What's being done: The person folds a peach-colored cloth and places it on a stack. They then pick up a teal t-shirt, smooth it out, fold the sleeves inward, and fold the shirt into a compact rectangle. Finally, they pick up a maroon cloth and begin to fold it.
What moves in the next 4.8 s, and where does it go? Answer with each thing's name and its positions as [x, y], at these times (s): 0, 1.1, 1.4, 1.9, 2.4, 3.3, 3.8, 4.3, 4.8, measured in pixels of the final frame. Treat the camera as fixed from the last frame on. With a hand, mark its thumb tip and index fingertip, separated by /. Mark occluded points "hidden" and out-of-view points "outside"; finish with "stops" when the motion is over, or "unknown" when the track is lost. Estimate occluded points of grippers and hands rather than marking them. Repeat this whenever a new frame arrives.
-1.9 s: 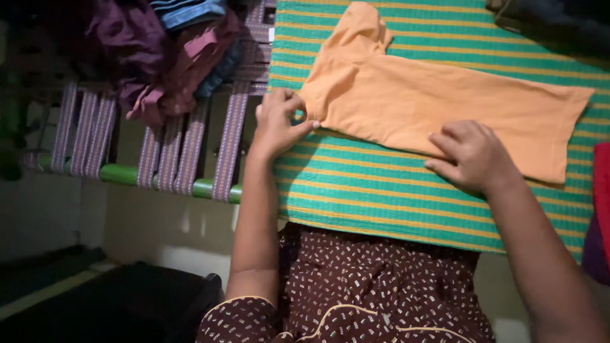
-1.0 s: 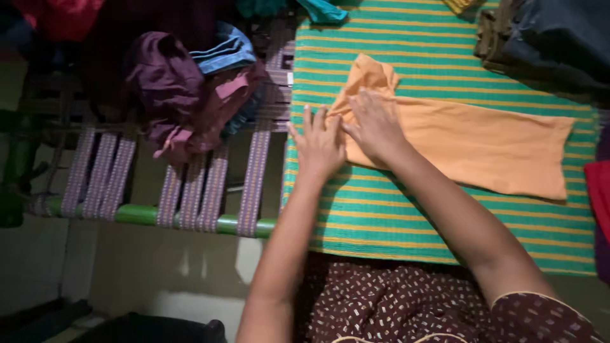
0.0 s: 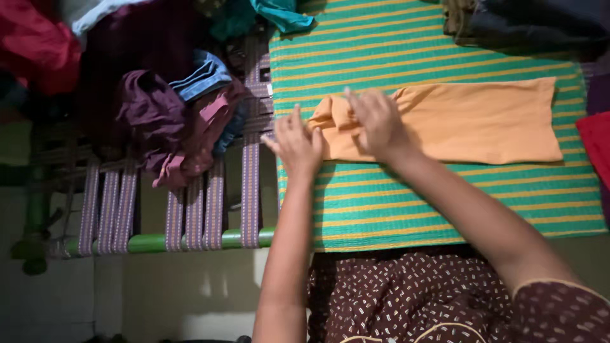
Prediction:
peach t-shirt: [434, 123] [506, 109] [503, 103] [500, 100] [499, 98] [471, 110] [458, 119] [449, 132] [430, 122]
left hand: [319, 130]/[298, 107] [435, 120]/[433, 95] [426, 130]/[410, 97] [417, 130]/[399, 92] [479, 125]/[456, 78] [437, 118]/[417, 81] [437, 125]/[422, 79] [445, 126]/[436, 89] [409, 110]/[418, 72]
right hand: [359, 122]/[348, 89] [491, 110]/[494, 74] [499, 98]/[522, 66] [424, 120]/[439, 91] [510, 75]/[467, 71] [459, 103]/[486, 67] [461, 98]/[478, 72] [471, 103]/[484, 76] [456, 127]/[435, 111]

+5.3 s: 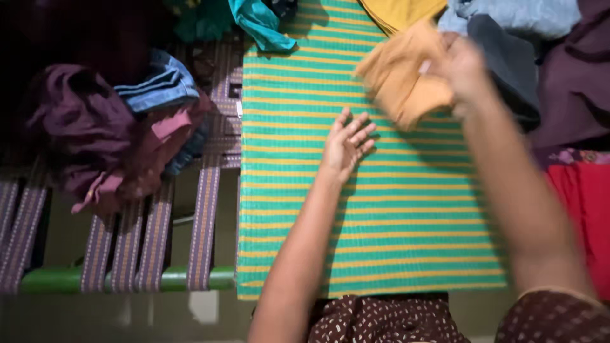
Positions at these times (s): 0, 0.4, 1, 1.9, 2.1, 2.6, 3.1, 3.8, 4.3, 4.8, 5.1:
peach t-shirt: [408, 74] [398, 37] outside stops
left hand: [352, 124]/[347, 109] [349, 125]/[349, 113] [350, 127]/[350, 114] [347, 124]/[347, 111] [346, 123]/[346, 110] [356, 339]/[370, 319] outside outside outside/[370, 340] outside [381, 325]/[378, 324]

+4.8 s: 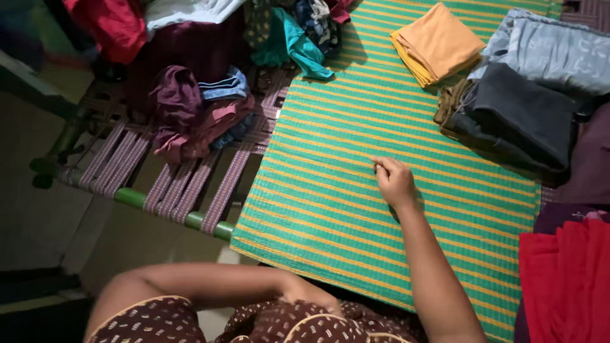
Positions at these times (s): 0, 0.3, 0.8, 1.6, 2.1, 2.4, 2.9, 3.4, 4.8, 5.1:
teal t-shirt: [294, 46] [294, 46] [294, 46] [320, 65] [407, 147] [380, 133] [376, 158] [392, 139] [367, 110] [368, 110]
left hand: [329, 329]/[323, 332] [366, 330]/[364, 329] [310, 290]/[307, 292] [338, 85]/[341, 78] [345, 172]/[382, 151] [364, 112]/[351, 58] [386, 162]/[386, 141] [406, 180]/[396, 146] [418, 165]/[409, 140] [408, 152]/[409, 147]
right hand: [380, 164]/[374, 158] [381, 164]/[375, 158] [382, 164]/[375, 159] [379, 165]/[374, 159] [405, 158]/[419, 139] [414, 159]/[416, 143] [404, 178]/[412, 164] [428, 163]/[428, 159] [437, 157]/[435, 139] [429, 157]/[432, 141]

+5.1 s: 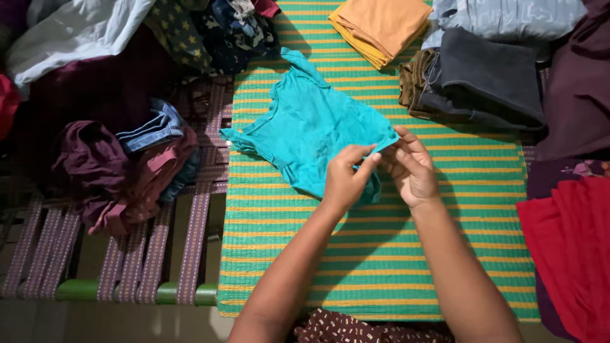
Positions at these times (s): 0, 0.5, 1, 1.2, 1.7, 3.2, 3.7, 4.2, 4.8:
teal t-shirt: [316, 129] [312, 133] [315, 135] [316, 138] [333, 142] [353, 168] [352, 173] [375, 167] [411, 167]
left hand: [377, 157]/[376, 148] [370, 156]/[370, 153] [341, 145]/[346, 144] [352, 150]/[353, 145] [339, 151]/[338, 153] [353, 166]/[354, 154] [343, 159]/[346, 142] [409, 220]/[437, 195] [420, 233]/[424, 206]
right hand: [400, 152]/[397, 129] [379, 164]/[381, 133] [399, 152]/[395, 140] [407, 149]/[403, 139] [421, 144]/[421, 131] [392, 165]/[385, 154] [374, 189]/[365, 184] [374, 172]/[370, 163] [402, 164]/[401, 150]

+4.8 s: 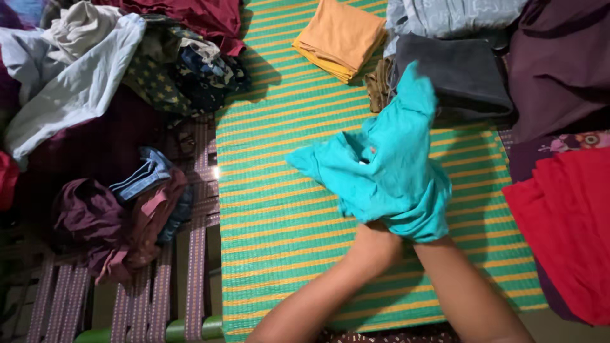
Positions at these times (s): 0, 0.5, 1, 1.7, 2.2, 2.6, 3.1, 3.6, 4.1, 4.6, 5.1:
teal t-shirt: [386, 167] [351, 161] [341, 170] [353, 188] [318, 190] [335, 163] [324, 170] [334, 166] [324, 165] [341, 162] [337, 161]
left hand: [407, 228]/[406, 202] [347, 185]/[336, 171] [324, 176]/[318, 164] [315, 194]/[328, 199] [267, 165]/[272, 161] [261, 160]/[265, 161] [257, 158]/[246, 144] [336, 171]/[314, 146] [356, 178]/[347, 167] [338, 182]/[330, 170] [336, 184]/[336, 170]
right hand: [376, 166]/[373, 153] [347, 186]/[342, 170] [347, 184]/[343, 164] [352, 184]/[347, 163] [371, 191]/[340, 175] [386, 160]/[381, 136] [371, 164]/[359, 146] [363, 175]/[361, 148] [360, 178]/[357, 159] [396, 151]/[401, 137] [392, 155]/[396, 146]

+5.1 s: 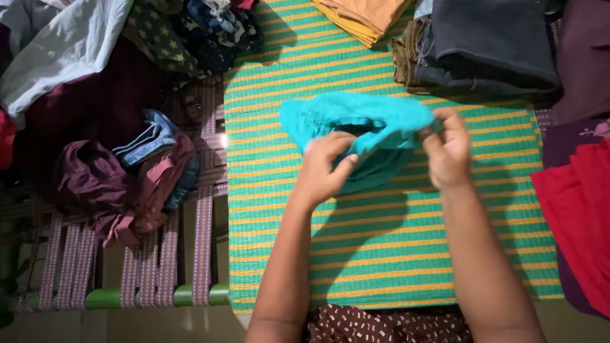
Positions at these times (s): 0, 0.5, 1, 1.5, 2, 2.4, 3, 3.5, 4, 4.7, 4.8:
teal t-shirt: [357, 131] [349, 138] [358, 140] [363, 138] [356, 134] [374, 133] [376, 133] [374, 143] stops
left hand: [354, 158]/[356, 142] [369, 151]/[368, 157] [339, 136]/[348, 135] [331, 140]/[341, 133] [322, 143]/[330, 123] [341, 144]/[337, 119] [347, 146]/[349, 133] [345, 142]/[351, 128] [349, 145]/[354, 130] [354, 146]/[358, 130] [355, 147]/[360, 131]
right hand: [421, 128]/[428, 117] [392, 154]/[395, 136] [421, 135]/[429, 116] [471, 122]/[482, 88] [431, 132]/[408, 124] [464, 120]/[472, 102] [511, 123]/[528, 121] outside outside outside outside

